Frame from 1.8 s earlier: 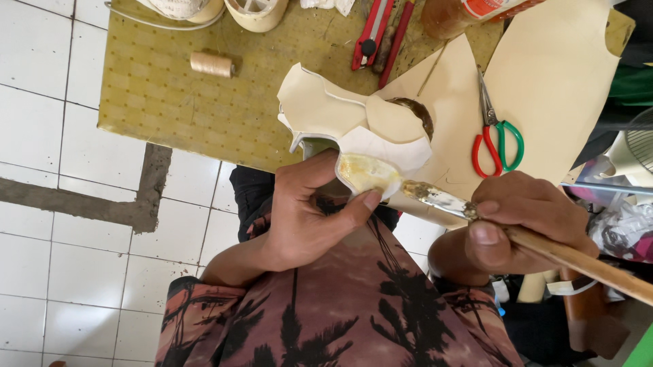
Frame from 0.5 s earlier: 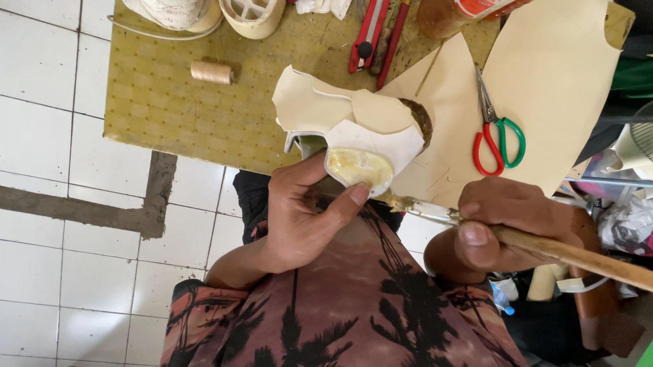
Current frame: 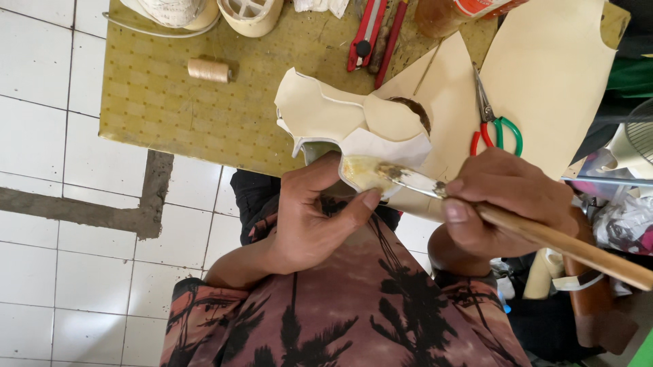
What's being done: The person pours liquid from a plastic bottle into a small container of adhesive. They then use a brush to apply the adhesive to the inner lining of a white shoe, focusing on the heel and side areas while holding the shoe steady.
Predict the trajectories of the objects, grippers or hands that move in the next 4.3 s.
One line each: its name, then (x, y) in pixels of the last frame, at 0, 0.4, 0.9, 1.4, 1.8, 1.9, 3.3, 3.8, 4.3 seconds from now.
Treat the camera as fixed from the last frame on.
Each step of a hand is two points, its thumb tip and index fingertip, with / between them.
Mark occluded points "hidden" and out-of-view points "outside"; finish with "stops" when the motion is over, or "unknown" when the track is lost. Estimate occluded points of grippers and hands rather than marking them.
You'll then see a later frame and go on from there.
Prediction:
white shoe with green insole: (352, 138) (349, 136) (340, 134) (340, 134) (340, 130) (339, 131) (346, 146) (337, 146) (345, 142)
wooden-handled glue brush: (505, 221) (517, 234) (513, 229) (523, 215) (517, 218) (507, 220) (470, 181) (538, 222) (487, 224)
left hand: (375, 187)/(372, 179) (371, 186)/(373, 165) (357, 183)/(358, 160) (356, 183)/(356, 162) (355, 182)/(357, 162) (355, 182)/(358, 162) (355, 195)/(353, 173) (353, 188)/(342, 159) (367, 187)/(356, 154)
right hand: (450, 200)/(455, 183) (460, 209)/(465, 196) (456, 212)/(459, 202) (469, 199)/(473, 191) (463, 213)/(463, 190) (463, 217)/(459, 194) (407, 179)/(440, 170) (540, 253)/(518, 201) (465, 241)/(459, 186)

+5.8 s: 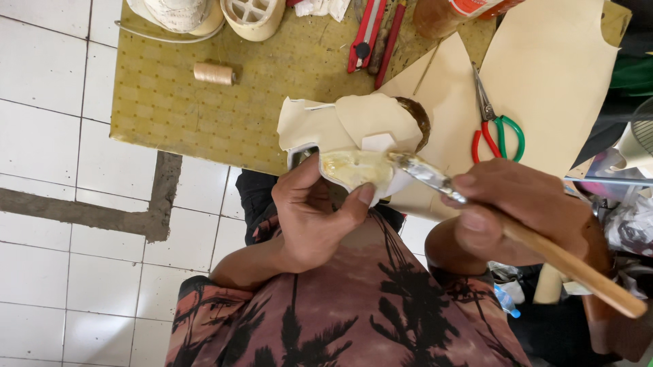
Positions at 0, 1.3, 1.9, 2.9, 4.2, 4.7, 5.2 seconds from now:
white shoe with green insole: (348, 144) (347, 136) (324, 131) (334, 127) (339, 128) (346, 143) (351, 143)
wooden-handled glue brush: (505, 224) (518, 201) (450, 116) (503, 134) (513, 174) (544, 185) (465, 143)
left hand: (372, 185)/(362, 165) (363, 179)/(353, 148) (317, 171)/(312, 139) (337, 168)/(337, 131) (345, 168)/(344, 127) (340, 173)/(346, 146) (338, 171)/(348, 136)
right hand: (469, 219)/(464, 184) (476, 194)/(461, 185) (420, 122)/(427, 118) (498, 126)/(488, 139) (495, 181)/(512, 160) (525, 192)/(485, 197) (404, 168)/(451, 155)

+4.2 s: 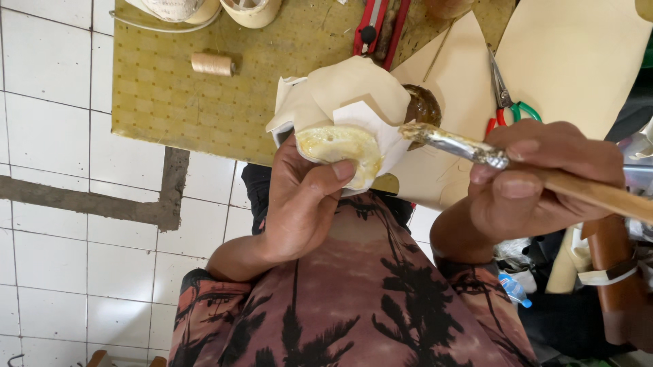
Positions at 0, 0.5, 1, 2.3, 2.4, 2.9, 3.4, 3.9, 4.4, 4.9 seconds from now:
white shoe with green insole: (341, 122) (349, 138) (354, 138) (353, 139) (354, 140) (358, 139) (363, 137) (369, 130) stops
wooden-handled glue brush: (531, 172) (566, 185) (478, 137) (511, 223) (512, 226) (523, 238) (523, 221) (516, 208) (517, 204) (533, 200)
left hand: (347, 165)/(346, 121) (343, 170)/(348, 141) (341, 168)/(351, 130) (358, 176)/(359, 135) (359, 177)/(358, 138) (363, 176)/(358, 152) (369, 172)/(364, 152) (372, 160)/(372, 133) stops
right hand: (510, 179)/(530, 157) (544, 191)/(499, 197) (411, 165)/(462, 151) (503, 247)/(489, 194) (487, 246)/(477, 193) (543, 267)/(509, 211) (539, 243)/(496, 205) (505, 228)/(468, 193) (515, 224)/(468, 187) (549, 218)/(511, 183)

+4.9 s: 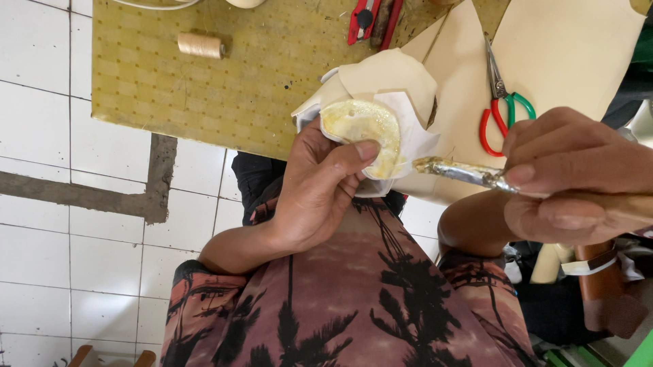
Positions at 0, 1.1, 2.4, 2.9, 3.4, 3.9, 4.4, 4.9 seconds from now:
white shoe with green insole: (369, 116) (378, 129) (371, 124) (361, 132) (348, 122) (365, 111) (364, 95) (358, 107)
wooden-handled glue brush: (541, 190) (545, 178) (651, 156) (450, 118) (461, 107) (494, 115) (451, 127) (490, 143)
left hand: (372, 147)/(371, 121) (387, 161)/(389, 126) (376, 159)/(382, 142) (364, 123)/(386, 141) (244, 94)/(223, 47) (381, 161)/(353, 151) (375, 143)/(351, 127) (388, 156)/(380, 133)
right hand: (558, 208)/(517, 173) (613, 225)/(590, 186) (645, 235)/(628, 187) (432, 129)/(450, 117) (447, 108)/(461, 109) (512, 133)/(503, 111) (432, 114)/(431, 116) (496, 129)/(476, 136)

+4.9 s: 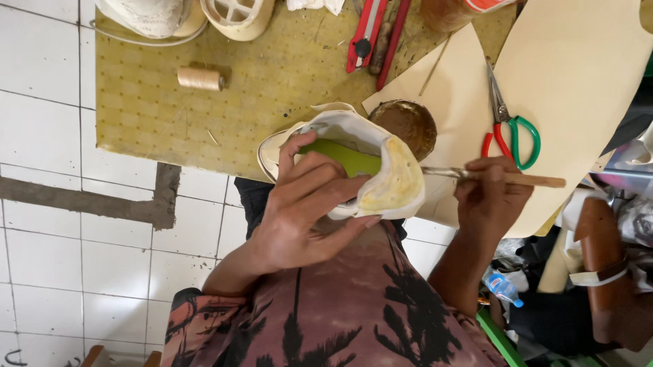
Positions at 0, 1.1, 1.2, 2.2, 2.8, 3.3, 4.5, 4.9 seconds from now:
white shoe with green insole: (347, 160) (324, 179) (322, 180) (322, 182) (333, 184) (338, 189) (348, 175) (344, 175)
wooden-handled glue brush: (488, 176) (528, 306) (527, 309) (508, 323) (505, 335) (507, 346) (504, 292) (478, 298)
left hand: (378, 210)/(369, 187) (375, 228)/(386, 217) (372, 229)/(385, 220) (367, 233)/(386, 229) (370, 239)/(389, 230) (377, 250)/(390, 233) (374, 220)/(364, 208) (378, 223)/(376, 205)
right hand: (493, 164)/(473, 168) (517, 319)/(514, 278) (497, 304)/(509, 274) (493, 322)/(499, 294) (492, 350)/(508, 314) (494, 357)/(504, 313) (504, 310)/(505, 285) (479, 306)/(471, 272)

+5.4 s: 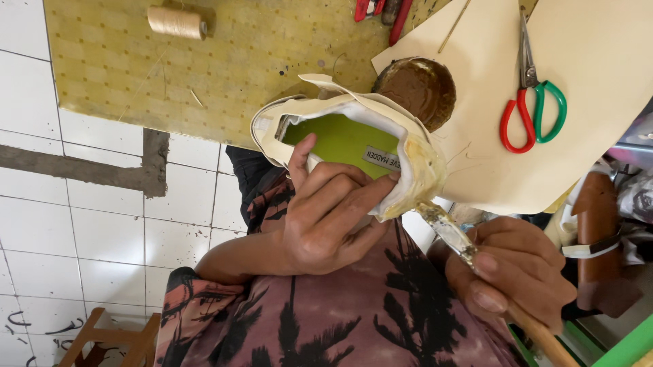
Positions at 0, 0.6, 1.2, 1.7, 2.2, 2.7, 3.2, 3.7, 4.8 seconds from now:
white shoe with green insole: (350, 144) (346, 142) (343, 142) (344, 143) (344, 143) (351, 148) (349, 151) (351, 156) (333, 151)
wooden-handled glue brush: (494, 283) (473, 284) (465, 289) (462, 287) (460, 290) (490, 290) (533, 267) (525, 279) (532, 129)
left hand: (387, 202)/(392, 184) (387, 200)/(394, 182) (389, 201)/(394, 183) (389, 200)/(396, 182) (390, 201)/(396, 182) (384, 209)/(388, 190) (376, 211)/(373, 195) (375, 214)/(369, 200) (368, 221)/(354, 213)
right hand: (493, 278)/(485, 262) (465, 282)/(465, 263) (459, 299)/(459, 275) (451, 296)/(457, 269) (443, 302)/(445, 272) (481, 288)/(469, 264) (510, 271)/(492, 243) (502, 265)/(488, 251) (508, 112)/(499, 124)

